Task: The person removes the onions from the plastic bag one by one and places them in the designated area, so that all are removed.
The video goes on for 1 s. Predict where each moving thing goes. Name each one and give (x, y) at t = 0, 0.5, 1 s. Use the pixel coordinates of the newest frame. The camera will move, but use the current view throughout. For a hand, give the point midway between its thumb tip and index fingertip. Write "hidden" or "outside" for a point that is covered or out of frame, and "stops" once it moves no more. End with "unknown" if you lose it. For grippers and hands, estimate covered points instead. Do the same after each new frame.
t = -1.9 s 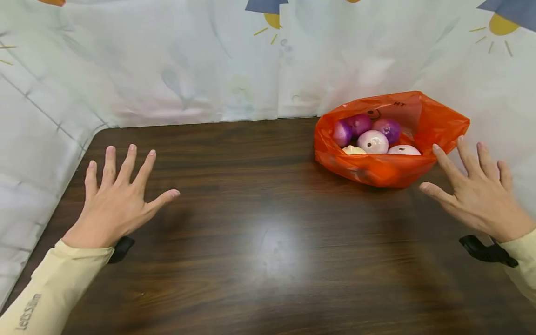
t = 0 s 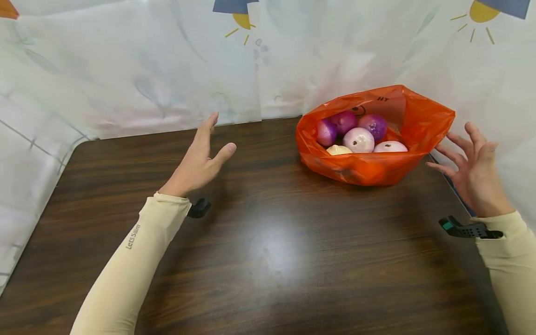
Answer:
left hand: (216, 126) (240, 113) (271, 117)
right hand: (470, 128) (477, 128) (457, 128)

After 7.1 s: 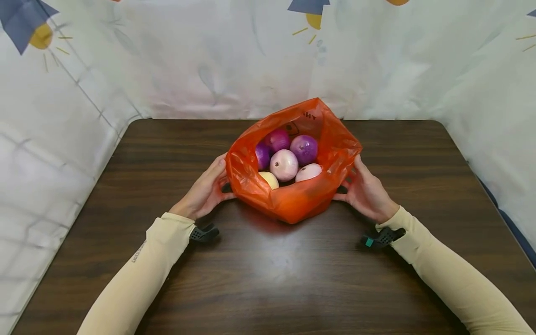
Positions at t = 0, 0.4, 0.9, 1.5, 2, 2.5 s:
orange plastic bag: (292, 163) (282, 166) (277, 169) stops
pale purple oval onion: (309, 175) (299, 178) (294, 181) stops
left hand: (221, 155) (209, 158) (204, 158) (195, 146) (201, 133) (216, 137)
right hand: (340, 152) (331, 153) (327, 157) (339, 159) (374, 134) (359, 116)

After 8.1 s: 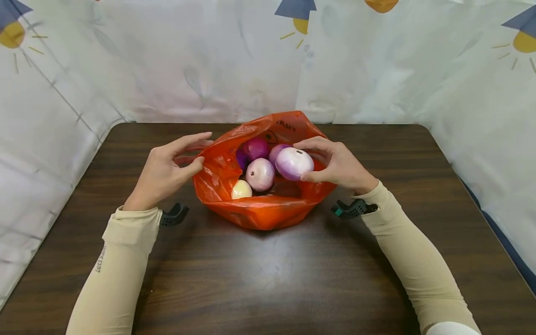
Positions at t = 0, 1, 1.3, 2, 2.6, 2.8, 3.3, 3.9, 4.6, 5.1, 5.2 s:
pale purple oval onion: (295, 165) (324, 145) (337, 143) (358, 141) (364, 143) (366, 144) (361, 151) (361, 154) stops
right hand: (290, 162) (323, 144) (335, 143) (356, 140) (361, 142) (361, 143) (356, 148) (356, 151) (358, 153) stops

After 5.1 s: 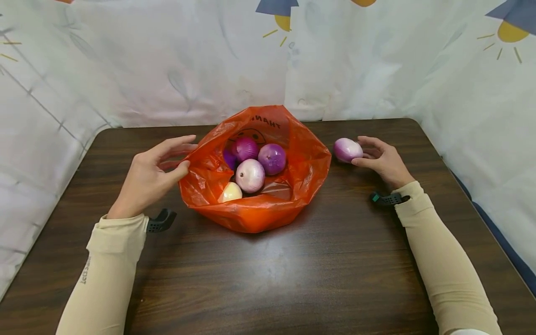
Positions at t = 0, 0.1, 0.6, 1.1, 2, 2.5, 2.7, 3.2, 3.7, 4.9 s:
right hand: (350, 149) (351, 147) (362, 135) (350, 128) (269, 154) (250, 172) (249, 178) (247, 191) (239, 200) (242, 207)

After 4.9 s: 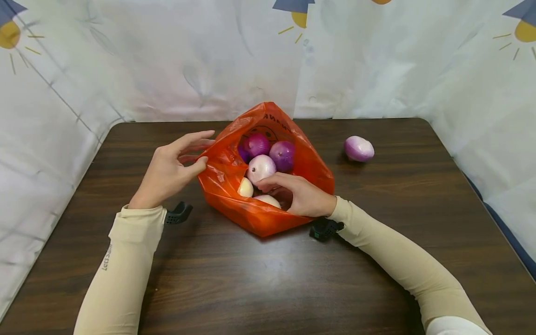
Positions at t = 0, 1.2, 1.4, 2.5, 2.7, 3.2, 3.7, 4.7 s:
large white and purple onion: (266, 203) (266, 203) (267, 203) (274, 187) (279, 181) (297, 164) (334, 145) (381, 133)
right hand: (255, 202) (255, 205) (255, 204) (269, 185) (274, 181) (296, 160) (333, 142) (383, 131)

